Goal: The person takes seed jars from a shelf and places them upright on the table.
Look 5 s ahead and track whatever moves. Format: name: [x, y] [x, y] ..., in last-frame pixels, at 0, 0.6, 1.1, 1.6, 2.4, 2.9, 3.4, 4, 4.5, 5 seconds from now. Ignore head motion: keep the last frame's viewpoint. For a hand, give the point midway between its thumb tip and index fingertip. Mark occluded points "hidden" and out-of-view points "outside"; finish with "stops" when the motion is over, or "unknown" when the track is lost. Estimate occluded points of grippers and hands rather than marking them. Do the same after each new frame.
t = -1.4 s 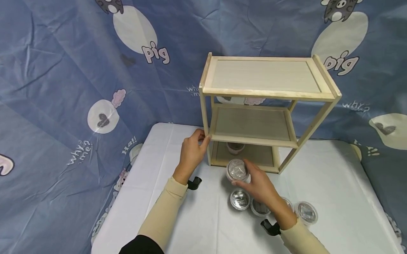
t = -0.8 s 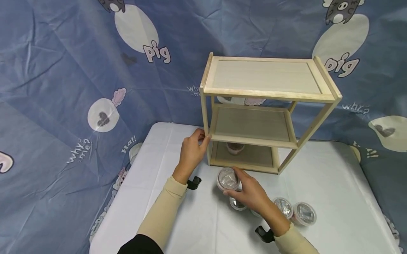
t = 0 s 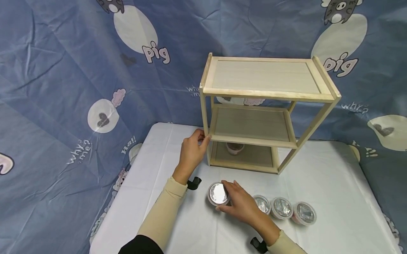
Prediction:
right hand: [215, 194] [214, 198] [214, 199] [214, 199] [212, 198] [220, 183] [231, 173] [237, 159] [241, 151] [235, 144]

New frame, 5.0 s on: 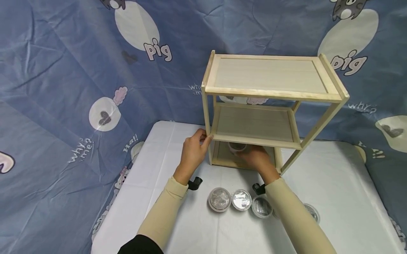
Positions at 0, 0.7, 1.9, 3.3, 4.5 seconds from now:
clear plastic seed jar: [238, 147] [236, 146] [235, 154] [211, 178] [197, 193]
right hand: [237, 144] [232, 144] [230, 153] [207, 176] [194, 192]

